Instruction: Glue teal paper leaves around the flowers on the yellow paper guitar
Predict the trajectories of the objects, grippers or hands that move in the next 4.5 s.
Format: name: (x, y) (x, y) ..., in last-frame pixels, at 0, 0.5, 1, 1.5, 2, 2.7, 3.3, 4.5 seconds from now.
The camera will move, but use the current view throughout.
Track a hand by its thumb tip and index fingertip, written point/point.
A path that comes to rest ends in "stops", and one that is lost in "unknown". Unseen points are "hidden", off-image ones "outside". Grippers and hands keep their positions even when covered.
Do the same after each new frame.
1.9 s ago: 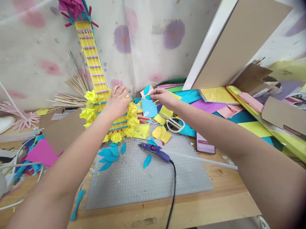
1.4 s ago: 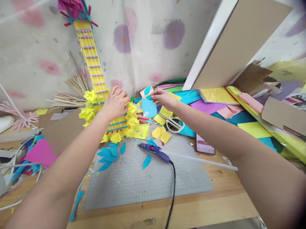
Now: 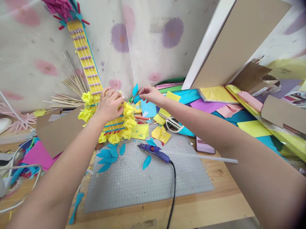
teal paper leaf sprig: (136, 95) (130, 95) (128, 96) stops
left hand: (122, 105)/(122, 106) (121, 105)/(123, 105) (111, 98)/(111, 93) (101, 108)/(98, 98) (106, 107)/(91, 86) (107, 103)/(87, 84) (105, 101)/(88, 84) (125, 114)/(126, 105)
right hand: (139, 98)/(140, 96) (132, 98)/(132, 95) (129, 100)/(131, 96) (141, 96)/(144, 92) (128, 102)/(131, 90) (126, 102)/(127, 91) (127, 101)/(128, 93) (154, 106)/(154, 101)

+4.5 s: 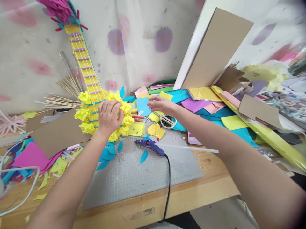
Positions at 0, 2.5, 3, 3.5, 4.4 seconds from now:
left hand: (122, 112)/(123, 104) (125, 116)/(118, 99) (124, 116)/(118, 97) (124, 115)/(118, 97) (108, 145)/(107, 139)
right hand: (149, 104)/(149, 100) (129, 104)/(128, 98) unknown

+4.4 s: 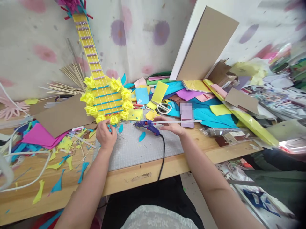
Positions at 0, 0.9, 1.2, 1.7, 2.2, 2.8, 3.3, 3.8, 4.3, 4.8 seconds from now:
teal paper leaf sprig: hidden hidden hidden hidden (110, 137) (93, 136) (106, 134) (122, 128) (122, 126) (120, 125)
left hand: (110, 125)/(109, 120) (120, 133)/(120, 128) (121, 134)/(120, 128) (120, 136)/(118, 130) (114, 136)/(114, 137) (93, 126)/(91, 127) (107, 125)/(107, 125) (127, 127)/(124, 125) (125, 126)/(121, 123) (121, 124)/(117, 123)
right hand: (159, 128)/(154, 120) (148, 129)/(148, 126) (148, 129)/(148, 125) (151, 129)/(150, 123) (151, 129)/(150, 123) (150, 131)/(151, 124) (154, 134)/(159, 138) (126, 120)/(127, 118) (128, 120)/(129, 117) (152, 136)/(154, 137)

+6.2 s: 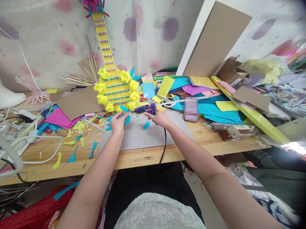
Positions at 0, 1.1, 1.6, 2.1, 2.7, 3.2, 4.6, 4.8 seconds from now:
right hand: (143, 113)/(147, 117) (143, 111)/(146, 113) stops

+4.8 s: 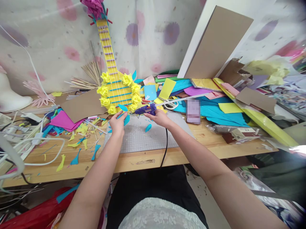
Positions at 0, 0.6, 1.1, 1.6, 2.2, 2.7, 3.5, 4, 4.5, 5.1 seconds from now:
teal paper leaf sprig: (126, 113) (130, 110) (133, 103) (141, 93) (143, 100) (146, 100) (150, 102) (154, 103) (152, 107) (148, 107)
purple hot glue gun: (147, 109) (149, 115) (149, 120) stops
left hand: (128, 112)/(123, 110) (129, 109)/(128, 107) (131, 105)/(129, 101) (140, 95)/(140, 94) (145, 100)/(141, 100) (146, 105)/(140, 102) (145, 101)/(139, 99) (146, 106)/(143, 91) (143, 102)/(140, 88) (139, 102)/(136, 88)
right hand: (144, 114)/(147, 115) (147, 119)/(148, 118) (155, 129)/(151, 119) (155, 97)/(153, 97) (146, 99)/(147, 100) (146, 103)/(147, 101) (150, 104)/(151, 102) (157, 104)/(158, 102) (152, 107)/(153, 104) (148, 107)/(147, 104)

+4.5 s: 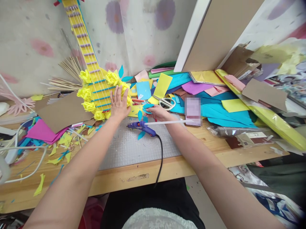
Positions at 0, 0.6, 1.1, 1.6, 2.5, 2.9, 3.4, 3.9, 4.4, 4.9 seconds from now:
teal paper leaf sprig: (144, 110) (140, 110) (139, 109) (136, 107) (134, 107) stops
left hand: (134, 105)/(129, 88) (129, 104)/(124, 88) (130, 104)/(125, 88) (129, 104)/(125, 89) (126, 106)/(121, 92) (125, 105)/(116, 90) (122, 105)/(114, 91) (120, 115)/(122, 103) (125, 116)/(128, 106) (126, 114)/(127, 105)
right hand: (145, 110)/(145, 107) (140, 110)/(139, 107) (140, 109)/(140, 106) (137, 107)/(134, 104) (135, 107)/(131, 101) (133, 107)/(131, 101) (132, 107)/(130, 101) (140, 101)/(143, 97) (134, 106)/(135, 103) (135, 105)/(135, 103)

